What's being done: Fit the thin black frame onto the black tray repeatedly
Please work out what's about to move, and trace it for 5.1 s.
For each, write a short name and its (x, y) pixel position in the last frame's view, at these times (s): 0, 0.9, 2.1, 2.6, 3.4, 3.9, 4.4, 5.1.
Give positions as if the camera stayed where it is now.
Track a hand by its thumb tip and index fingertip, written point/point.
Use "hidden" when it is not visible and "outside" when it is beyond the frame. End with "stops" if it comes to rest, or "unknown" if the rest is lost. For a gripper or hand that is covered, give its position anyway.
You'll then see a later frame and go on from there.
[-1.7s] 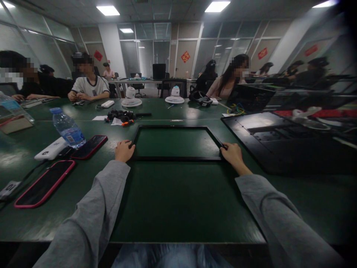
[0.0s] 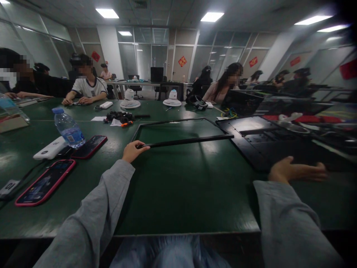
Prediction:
thin black rectangular frame: (180, 131) (172, 97) (175, 134) (173, 134) (174, 136) stops
black plastic tray: (276, 141) (219, 137) (174, 138) stops
left hand: (149, 147)/(144, 146) (139, 136)/(136, 137) (147, 151)/(142, 148) (135, 141)/(131, 137) (131, 143)/(129, 142) stops

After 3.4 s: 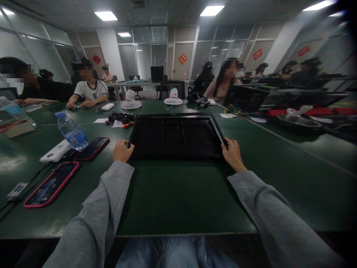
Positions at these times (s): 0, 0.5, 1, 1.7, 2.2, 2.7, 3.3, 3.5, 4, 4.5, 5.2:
left hand: (132, 144)/(130, 143) (132, 145)/(130, 144) (132, 144)/(130, 142) (133, 143)/(131, 144) (144, 142)/(140, 137) (151, 147)/(151, 140) (133, 137)/(133, 142) (130, 138)/(129, 139) (135, 141)/(132, 141) stops
right hand: (223, 144)/(223, 138) (222, 146)/(221, 140) (220, 146)/(221, 141) (221, 143)/(222, 140) (212, 141)/(216, 135) (200, 146)/(200, 139) (209, 138)/(210, 142) (217, 136)/(214, 142) (221, 140)/(221, 139) stops

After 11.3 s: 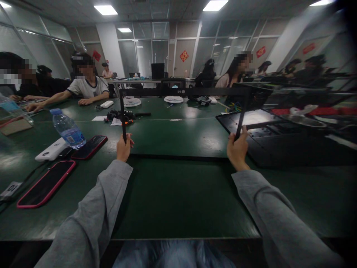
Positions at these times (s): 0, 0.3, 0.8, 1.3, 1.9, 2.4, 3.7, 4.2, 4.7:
thin black rectangular frame: (182, 125) (174, 136) (173, 136) (173, 136) (174, 135) (174, 139) stops
left hand: (129, 134)/(131, 135) (133, 140)/(133, 142) (132, 140)/(132, 144) (133, 140)/(133, 144) (133, 141)/(133, 142) (133, 143)/(131, 142) (133, 141)/(132, 141) (138, 139)/(135, 147) (149, 149)/(149, 143)
right hand: (231, 135)/(243, 126) (219, 144)/(222, 137) (218, 143)/(221, 135) (218, 144)/(220, 136) (222, 144)/(223, 135) (221, 145)/(222, 137) (219, 143)/(221, 138) (223, 137)/(225, 141) (233, 135)/(228, 143)

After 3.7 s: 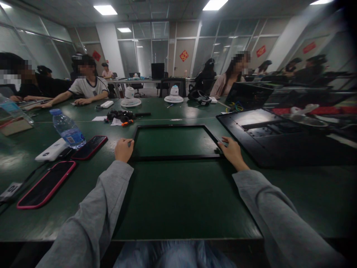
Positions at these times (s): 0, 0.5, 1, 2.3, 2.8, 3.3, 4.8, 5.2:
thin black rectangular frame: (175, 141) (174, 141) (174, 141) (171, 133) (182, 107) (182, 115) (176, 133) (176, 134)
black plastic tray: (280, 136) (280, 136) (280, 136) hidden hidden (175, 137) stops
left hand: (133, 141)/(132, 141) (138, 139)/(135, 147) (149, 149)/(150, 143) (141, 149)/(137, 148) (138, 140)/(137, 141) (143, 144)/(138, 141) (133, 140)/(130, 135) (133, 140)/(132, 140)
right hand: (219, 143)/(221, 138) (223, 136)/(226, 140) (234, 135)/(229, 143) unknown

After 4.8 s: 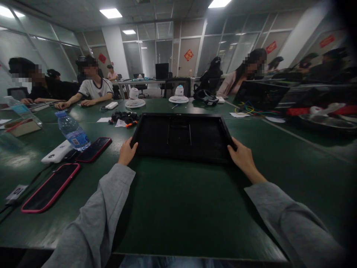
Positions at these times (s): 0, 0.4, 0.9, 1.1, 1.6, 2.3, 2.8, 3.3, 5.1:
thin black rectangular frame: (183, 136) (183, 136) (183, 136) (182, 136) (182, 137) (182, 137) (182, 137) (177, 138) (309, 137)
black plastic tray: (183, 137) (183, 138) (183, 138) (182, 138) (182, 138) (182, 138) (182, 138) (177, 139) (309, 139)
left hand: (138, 142)/(134, 137) (137, 143)/(136, 142) (138, 144)/(137, 143) (137, 145)/(137, 143) (142, 142)/(135, 135) (173, 151)/(170, 140) (134, 140)/(133, 138) (126, 140)/(126, 138) (127, 141)/(127, 139)
right hand: (229, 145)/(230, 137) (229, 147)/(230, 139) (234, 146)/(234, 138) (233, 145)/(232, 138) (230, 143)/(237, 134) (183, 149)/(187, 138) (226, 140)/(235, 132) (221, 146)/(224, 138) (311, 146)/(348, 128)

